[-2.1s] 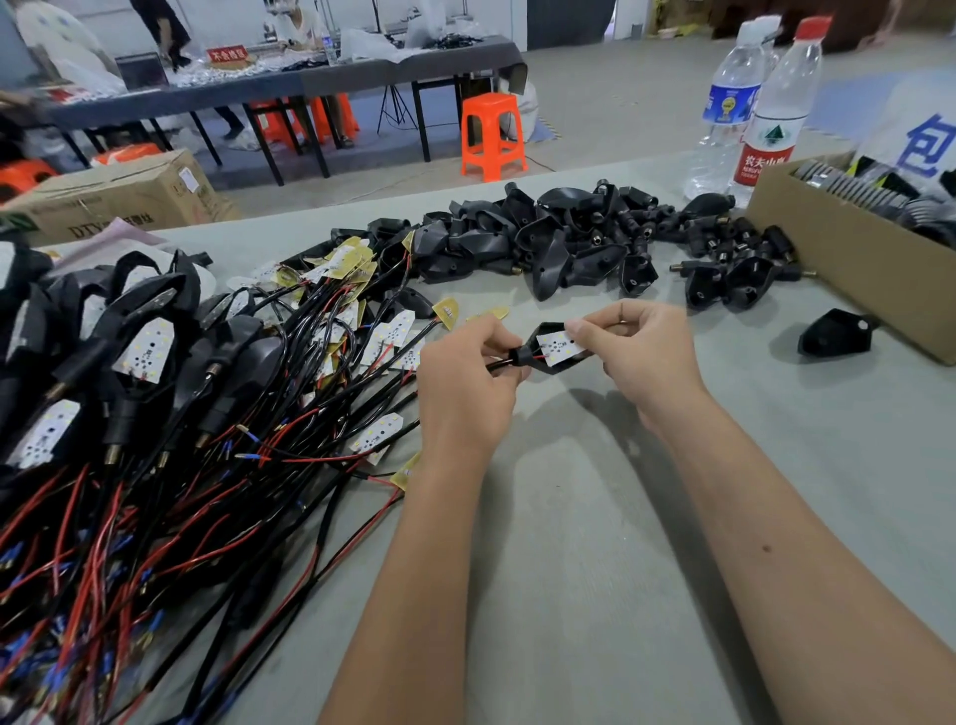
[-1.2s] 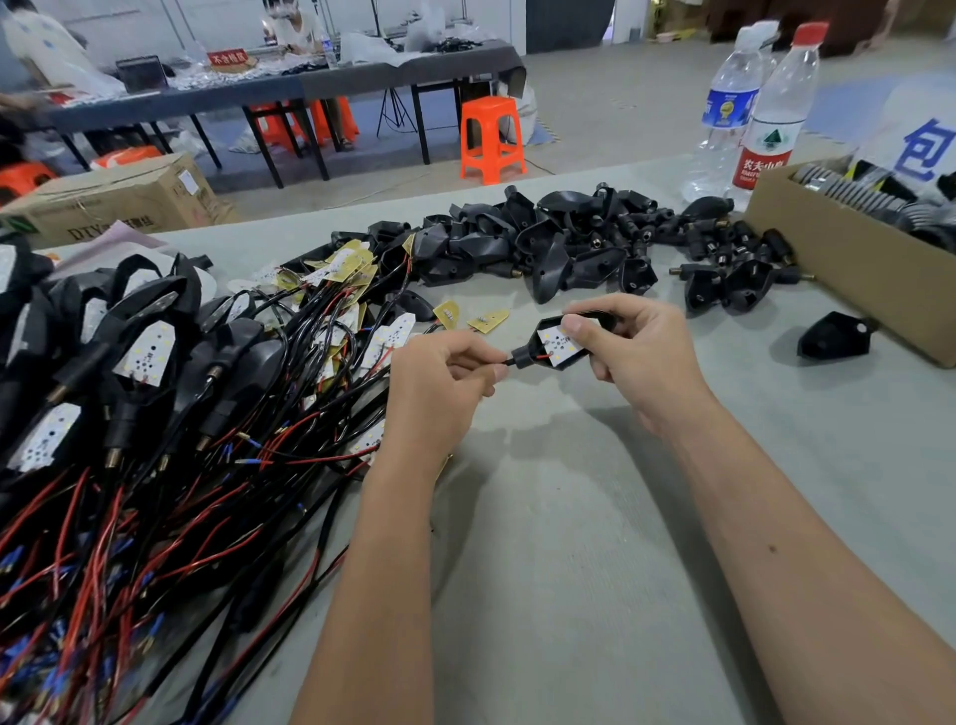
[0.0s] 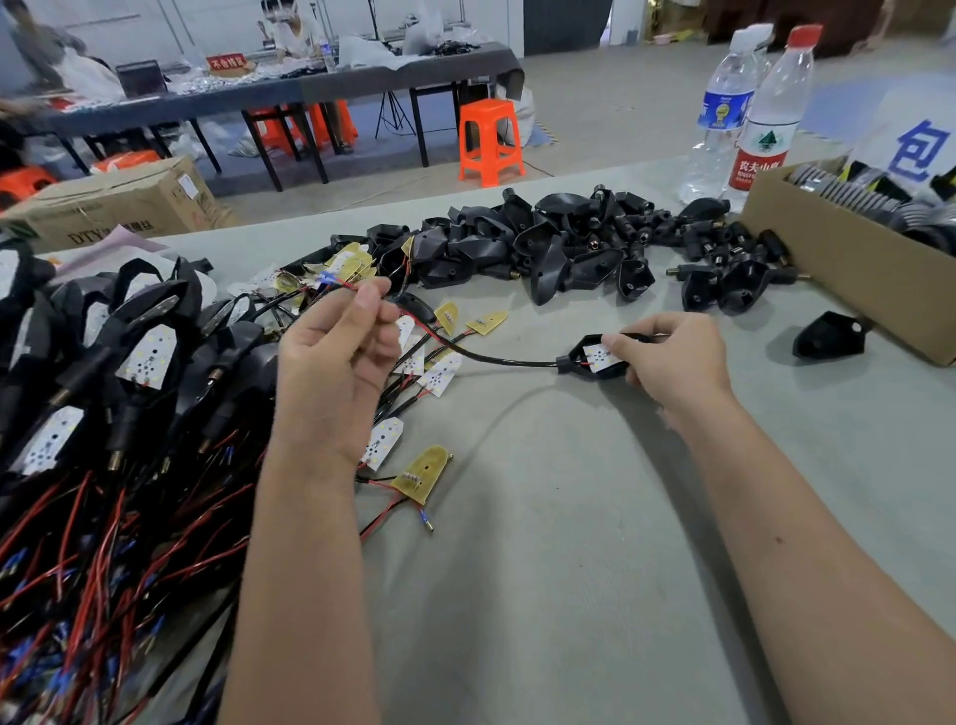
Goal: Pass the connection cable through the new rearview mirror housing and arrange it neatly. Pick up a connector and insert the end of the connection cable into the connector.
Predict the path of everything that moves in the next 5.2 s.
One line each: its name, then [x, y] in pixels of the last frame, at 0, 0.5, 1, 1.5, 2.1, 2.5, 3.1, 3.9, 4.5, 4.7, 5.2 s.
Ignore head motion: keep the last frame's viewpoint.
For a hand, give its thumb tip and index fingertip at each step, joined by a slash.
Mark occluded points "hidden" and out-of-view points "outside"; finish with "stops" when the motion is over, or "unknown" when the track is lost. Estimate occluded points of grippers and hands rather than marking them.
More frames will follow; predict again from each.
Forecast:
black mirror housing with white LED board and cable: [600, 357] [729, 331] [766, 315] [786, 308] [790, 310] [792, 310] [794, 311] [743, 327] [735, 331] [734, 329] [718, 337]
black connector with brass threaded tip: hidden hidden hidden hidden hidden hidden [591, 261] [461, 345] [450, 365] [455, 358] [412, 355]
left hand: [376, 297]/[393, 295] [512, 333]/[518, 342] [528, 310]/[539, 310] [574, 245]/[589, 237] [569, 270]/[586, 256] [587, 273]/[589, 260] [583, 258]/[584, 250] [446, 336]/[450, 340] [489, 363]/[465, 347] [496, 360]/[476, 338] [452, 338]/[439, 336]
right hand: [606, 337]/[617, 341] [527, 327]/[512, 326] [584, 324]/[564, 337] [626, 313]/[607, 307] [617, 312]/[601, 308] [621, 314]/[601, 308] [620, 314]/[601, 308] [518, 338]/[517, 368] [519, 349]/[512, 361] [516, 349]/[510, 364] [507, 368]/[531, 361]

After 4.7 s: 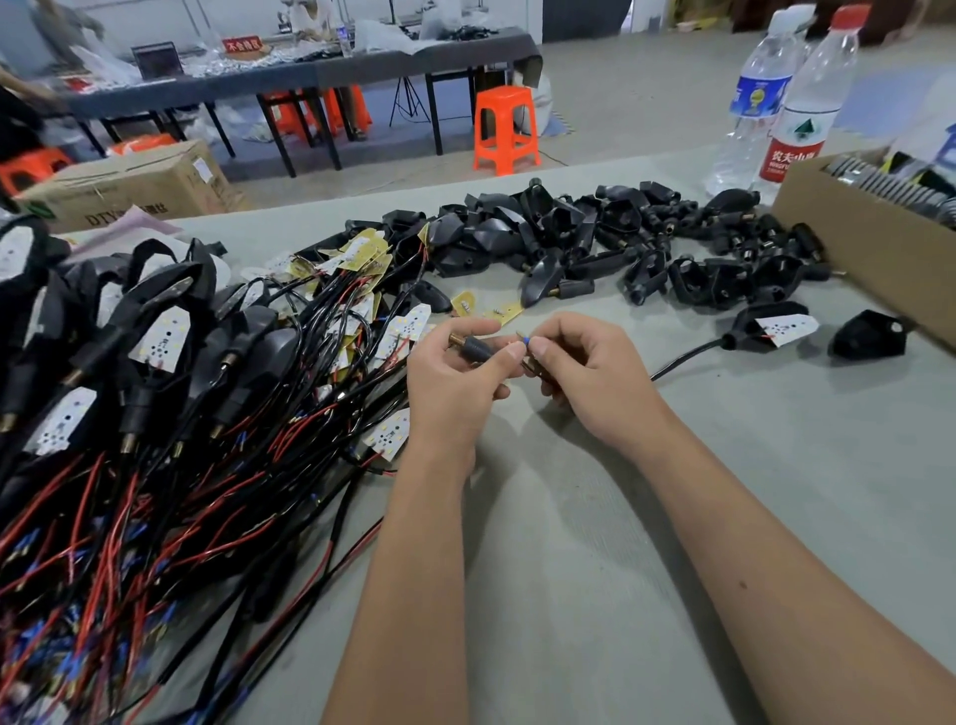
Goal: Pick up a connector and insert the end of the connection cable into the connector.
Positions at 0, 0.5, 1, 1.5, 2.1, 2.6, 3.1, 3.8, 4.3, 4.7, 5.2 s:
black mirror housing with white LED board and cable: [772, 327] [754, 336] [757, 338] [758, 337] [757, 336] [762, 335] [741, 339] [737, 340] [738, 340] [738, 342] [710, 352]
black connector with brass threaded tip: [474, 350] [430, 346] [451, 341] [462, 344] [497, 339] [502, 340] [498, 341] [504, 349] [512, 341] [506, 345] [467, 352]
left hand: [516, 353]/[496, 330] [471, 329]/[457, 327] [438, 319]/[430, 323] [455, 324]/[450, 319] [476, 330]/[472, 329] [476, 328]/[482, 328] [461, 328]/[477, 326] [435, 311]/[454, 319] [488, 325]/[489, 321] [462, 319]/[477, 325] [414, 326]/[432, 334]
right hand: [537, 342]/[530, 358] [528, 362]/[553, 355] [526, 361]/[542, 354] [527, 365]/[543, 359] [532, 354]/[539, 335] [536, 353]/[547, 338] [527, 344]/[537, 342] [517, 375]/[539, 367] [524, 364]/[541, 356] [520, 371]/[538, 362] [559, 303]/[529, 326]

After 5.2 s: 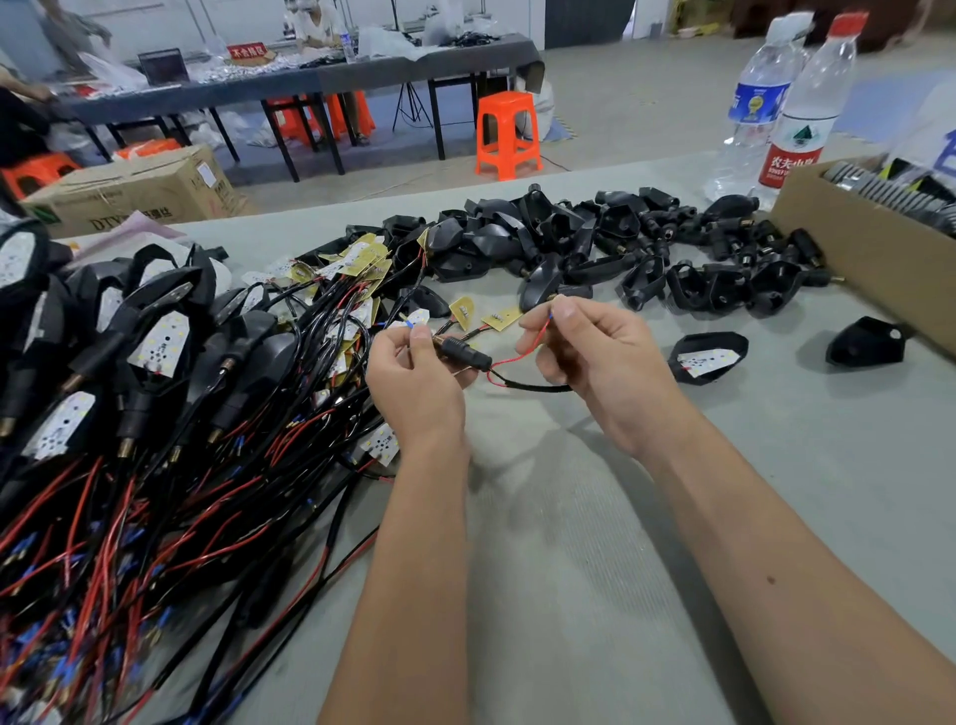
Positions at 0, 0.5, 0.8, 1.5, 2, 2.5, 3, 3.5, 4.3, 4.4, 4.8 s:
black mirror housing with white LED board and cable: [707, 357] [699, 361] [674, 369] [683, 371] [693, 370] [689, 371] [717, 370] [713, 370] [716, 372] [714, 371] [704, 370]
black connector with brass threaded tip: [465, 356] [455, 363] [445, 367] [465, 371] [462, 371] [456, 378] [485, 360] [481, 356] [487, 347] [478, 345] [472, 337]
left hand: [412, 330]/[429, 338] [402, 329]/[414, 335] [382, 339]/[393, 348] [402, 339]/[410, 353] [402, 357]/[408, 368] [397, 358]/[403, 377] [464, 333]/[446, 353] [460, 335]/[445, 347] [462, 338]/[461, 332] [453, 339]/[453, 334] [449, 334]/[444, 328]
right hand: [556, 308]/[526, 331] [530, 353]/[512, 346] [492, 396]/[488, 392] [496, 375]/[497, 374] [504, 379]/[502, 381] [494, 385]/[493, 384] [519, 367]/[526, 364] [513, 370]/[520, 366] [513, 355]/[516, 361] [510, 355]/[522, 358] [522, 348]/[520, 369]

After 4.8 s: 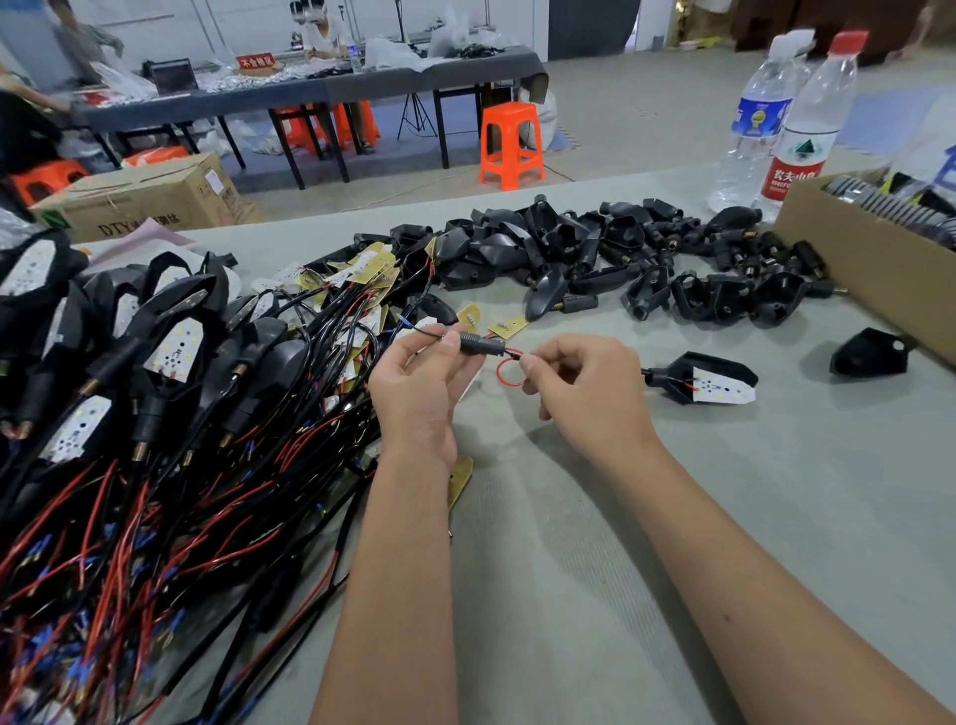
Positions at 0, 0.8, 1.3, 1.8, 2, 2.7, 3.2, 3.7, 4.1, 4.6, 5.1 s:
black mirror housing with white LED board and cable: [710, 380] [716, 379] [717, 375] [717, 374] [711, 372] [706, 369] [696, 366] [700, 363] [687, 347] [707, 355] [707, 353]
black connector with brass threaded tip: [480, 345] [495, 343] [491, 342] [505, 354] [493, 339] [495, 347] [494, 345] [500, 334] [498, 337] [512, 337] [512, 348]
left hand: [457, 342]/[452, 336] [470, 334]/[466, 340] [466, 329]/[460, 337] [482, 337]/[477, 342] [470, 326]/[464, 336] [469, 338]/[465, 343] [468, 334]/[460, 344] [474, 331]/[463, 339] [477, 330]/[460, 342] [482, 336]/[479, 338] [471, 329]/[487, 339]
right hand: [529, 356]/[527, 377] [537, 357]/[537, 348] [538, 360]/[540, 355] [539, 364]/[529, 370] [527, 343]/[536, 364] [538, 364]/[531, 367] [533, 355]/[525, 354] [534, 348]/[534, 345] [556, 341]/[543, 330] [548, 340]/[558, 331] [516, 363]/[521, 336]

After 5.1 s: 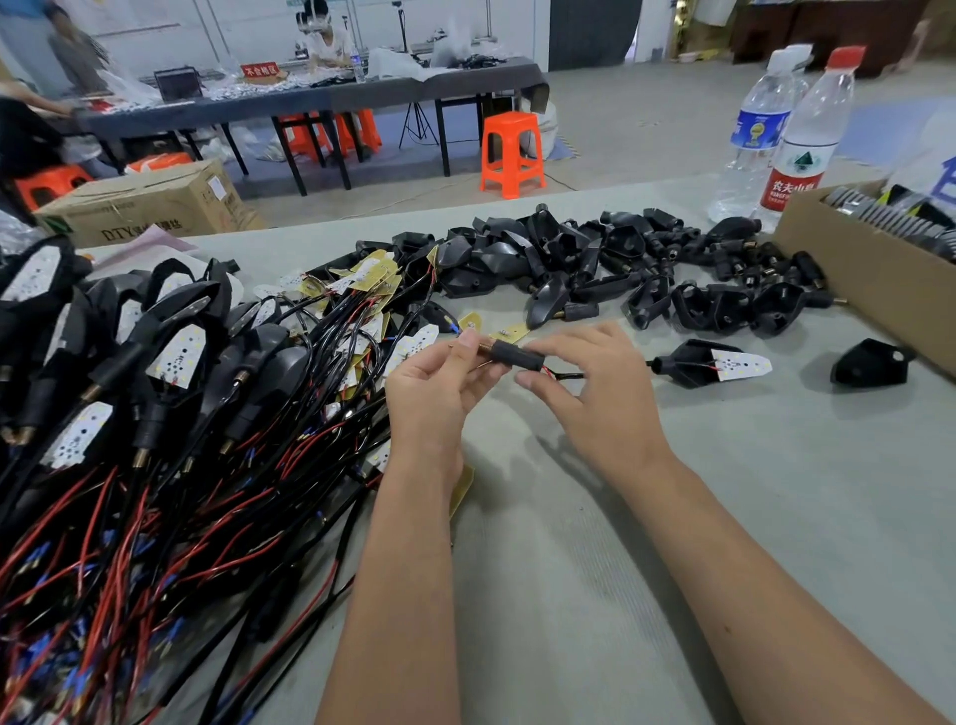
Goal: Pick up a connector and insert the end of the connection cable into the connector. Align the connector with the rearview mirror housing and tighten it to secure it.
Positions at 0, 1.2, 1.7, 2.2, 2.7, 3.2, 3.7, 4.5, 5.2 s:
black mirror housing with white LED board and cable: [710, 363] [692, 364] [685, 365] [606, 375] [566, 392] [512, 376] [501, 383] [494, 384] [510, 358]
black connector with brass threaded tip: [515, 356] [519, 370] [524, 369] [544, 372] [587, 304] [572, 336] [560, 355] [537, 370] [572, 349]
left hand: [474, 337]/[490, 347] [397, 316]/[419, 325] [472, 341]/[474, 347] [371, 324]/[379, 328] [590, 400]/[571, 344] [542, 405]/[510, 369] [519, 399]/[485, 384] [480, 406]/[492, 370] [515, 375]/[488, 343]
right hand: [519, 371]/[524, 345] [528, 385]/[525, 372] [526, 377]/[529, 366] [548, 386]/[551, 369] [571, 331]/[570, 332] [584, 309]/[545, 343] [582, 317]/[579, 341] [553, 342]/[556, 348] [590, 337]/[586, 338]

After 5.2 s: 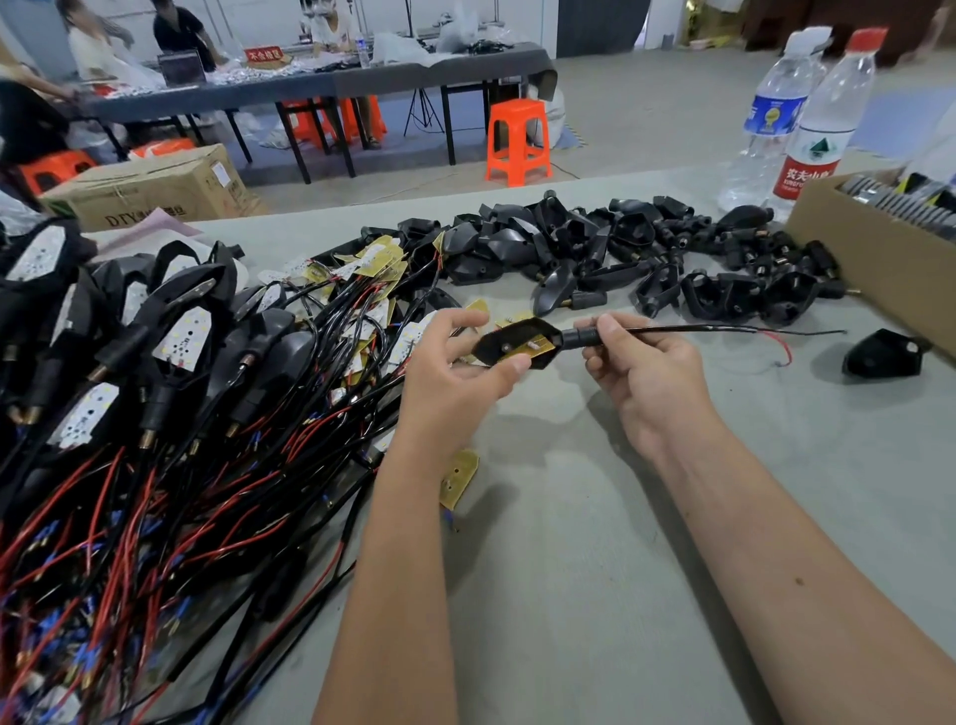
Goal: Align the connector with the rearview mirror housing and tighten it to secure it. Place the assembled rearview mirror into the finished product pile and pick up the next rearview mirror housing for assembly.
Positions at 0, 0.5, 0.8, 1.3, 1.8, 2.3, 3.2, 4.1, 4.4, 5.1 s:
black mirror housing with white LED board and cable: [517, 345] [507, 353] [505, 349] [510, 348] [506, 356] [494, 354] [392, 193] [126, 268] stops
black connector with brass threaded tip: [580, 338] [568, 343] [564, 336] [570, 332] [566, 341] [555, 342] [361, 246] [110, 320] stops
black cable with red and black leads: hidden hidden hidden hidden hidden hidden hidden hidden [396, 324] [598, 326]
left hand: [522, 363]/[495, 331] [497, 336]/[499, 352] [492, 331]/[489, 349] [500, 340]/[457, 340] [498, 351]/[467, 350] [481, 346]/[455, 352] [374, 301]/[409, 333] [317, 323]/[322, 311] [390, 340]/[389, 329] [564, 354]/[564, 352]
right hand: [597, 325]/[593, 326] [587, 330]/[580, 329] [584, 324]/[577, 322] [603, 318]/[594, 326] [603, 322]/[600, 341] [592, 327]/[582, 347] [351, 260]/[364, 288] [374, 288]/[379, 303] [400, 309]/[395, 288] [632, 311]/[635, 273]

